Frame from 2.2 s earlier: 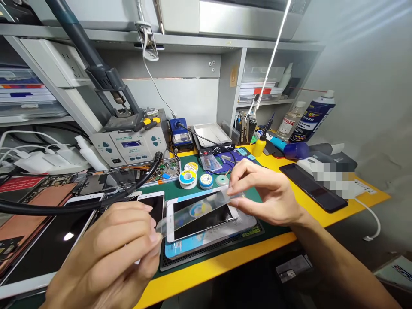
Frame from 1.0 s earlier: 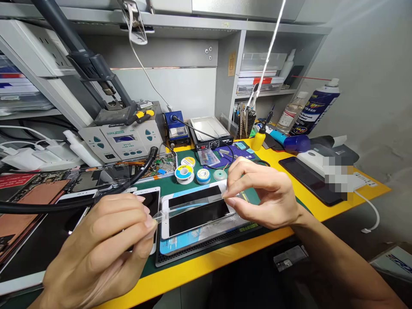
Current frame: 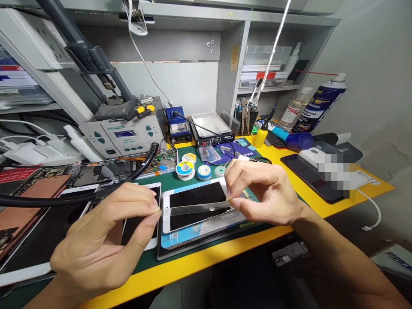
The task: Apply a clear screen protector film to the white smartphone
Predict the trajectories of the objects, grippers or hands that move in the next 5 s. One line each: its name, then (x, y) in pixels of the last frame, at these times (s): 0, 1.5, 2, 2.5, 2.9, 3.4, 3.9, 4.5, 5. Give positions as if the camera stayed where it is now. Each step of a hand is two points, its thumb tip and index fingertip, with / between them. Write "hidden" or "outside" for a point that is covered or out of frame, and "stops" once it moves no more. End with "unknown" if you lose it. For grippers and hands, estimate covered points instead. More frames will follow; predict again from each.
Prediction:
clear screen protector film: (195, 209) (193, 214) (194, 216) (194, 215) (192, 212) (189, 193) (221, 189) (227, 200) (226, 212)
left hand: (151, 212)/(161, 213) (147, 215)/(156, 216) (149, 215)/(156, 216) (154, 210)/(158, 215) (149, 209)/(154, 213) (154, 204)/(156, 192) (208, 201)/(220, 200) (211, 207)/(226, 208) (210, 207)/(225, 211)
right hand: (231, 200)/(236, 209) (228, 197)/(231, 205) (227, 199)/(232, 206) (231, 199)/(235, 206) (226, 197)/(224, 198) (228, 189)/(223, 190) (229, 192)/(226, 199) (232, 203)/(233, 212) (233, 204)/(230, 211)

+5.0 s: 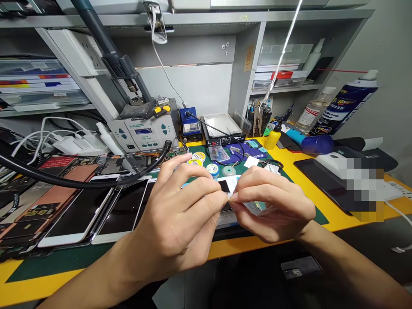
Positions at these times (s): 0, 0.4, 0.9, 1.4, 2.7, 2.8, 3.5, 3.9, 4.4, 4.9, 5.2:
clear screen protector film: (228, 206) (228, 207) (227, 209) (227, 213) (227, 215) (227, 215) (220, 224) (220, 225) (223, 220) (227, 220) (227, 220)
clear backing sheet: hidden hidden hidden hidden hidden hidden hidden (195, 260) (191, 268) (195, 267) (194, 265)
left hand: (213, 201)/(227, 205) (214, 202)/(227, 207) (214, 202)/(228, 207) (214, 204)/(226, 208) (215, 203)/(226, 211) (215, 202)/(225, 212) (224, 195)/(224, 212) (225, 192)/(225, 205) stops
right hand: (236, 200)/(231, 204) (234, 200)/(230, 207) (234, 202)/(230, 208) (235, 205)/(232, 208) (234, 207)/(230, 206) (236, 207)/(231, 207) (234, 197)/(234, 201) (233, 193)/(232, 199) (232, 184)/(239, 202) (232, 186)/(245, 198) (232, 185)/(244, 198)

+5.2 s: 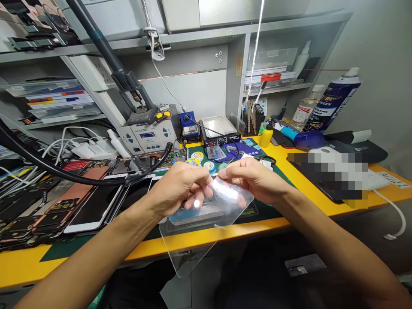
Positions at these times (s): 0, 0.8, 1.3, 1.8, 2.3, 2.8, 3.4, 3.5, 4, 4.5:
clear screen protector film: (216, 203) (202, 188) (203, 190) (203, 191) (203, 191) stops
left hand: (214, 180)/(214, 190) (183, 179)/(181, 179) (183, 183)/(181, 182) (182, 188)/(180, 185) stops
right hand: (219, 175)/(230, 185) (218, 172)/(225, 175) stops

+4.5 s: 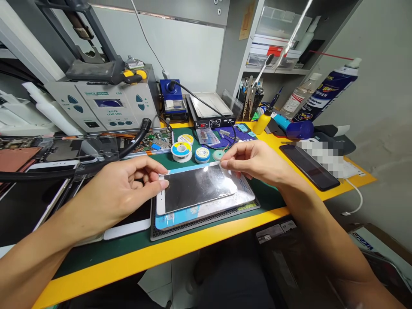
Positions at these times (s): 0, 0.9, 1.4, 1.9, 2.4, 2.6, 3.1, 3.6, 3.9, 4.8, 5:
small white squeegee card: hidden hidden hidden (246, 148) (241, 147) (240, 145) (229, 172) (215, 172) (190, 176) (224, 174) (230, 180)
left hand: (170, 183)/(162, 176) (170, 183)/(165, 180) (170, 180)/(164, 181) (161, 166)/(160, 170) (159, 166)/(159, 167) (161, 171)/(161, 172) (160, 198)/(164, 179) (160, 219)/(159, 186) (156, 216)/(158, 186) stops
right hand: (220, 167)/(223, 167) (218, 169)/(223, 169) (219, 168)/(224, 168) (249, 124)/(251, 131) (247, 136)/(248, 134) (237, 142)/(239, 138) (226, 170)/(240, 167) (211, 171)/(224, 173) (186, 175)/(191, 180) (239, 183)/(226, 181) (247, 188)/(231, 189)

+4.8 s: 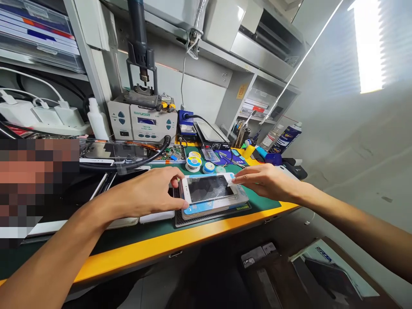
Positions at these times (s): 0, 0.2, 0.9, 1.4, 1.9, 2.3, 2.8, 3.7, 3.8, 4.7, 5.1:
small white squeegee card: (230, 179) (234, 185) (203, 191) (220, 179) (234, 189) (213, 192) (209, 175) (218, 176) (208, 178) (195, 178) (189, 178)
left hand: (189, 204)/(183, 186) (190, 203)/(184, 186) (189, 204)/(181, 188) (191, 203)/(183, 187) (189, 204)/(183, 189) (192, 204)/(181, 189) (188, 206)/(184, 185) (188, 202)/(176, 193) (188, 202)/(178, 193) (189, 204)/(180, 189) (189, 206)/(181, 188)
right hand: (241, 184)/(231, 185) (246, 189)/(234, 191) (214, 192)/(202, 195) (218, 176)/(225, 184) (229, 187)/(244, 192) (211, 190)/(223, 197) (205, 173)/(215, 177) (216, 175)/(222, 178) (207, 175)/(211, 179) unknown

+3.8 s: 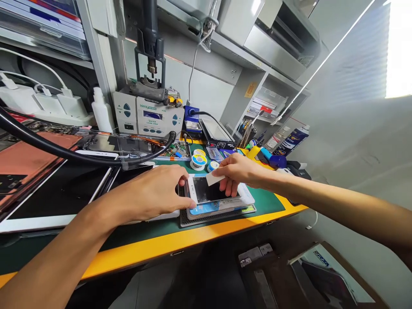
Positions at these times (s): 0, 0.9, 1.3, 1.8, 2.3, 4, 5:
small white squeegee card: (214, 178) (202, 177) (195, 177) (211, 197) (208, 182) (227, 169) (232, 178)
left hand: (194, 202)/(183, 192) (196, 204)/(186, 188) (196, 206)/(187, 187) (196, 205)/(189, 189) (196, 207)/(190, 188) (198, 203)/(191, 185) (198, 204)/(192, 184)

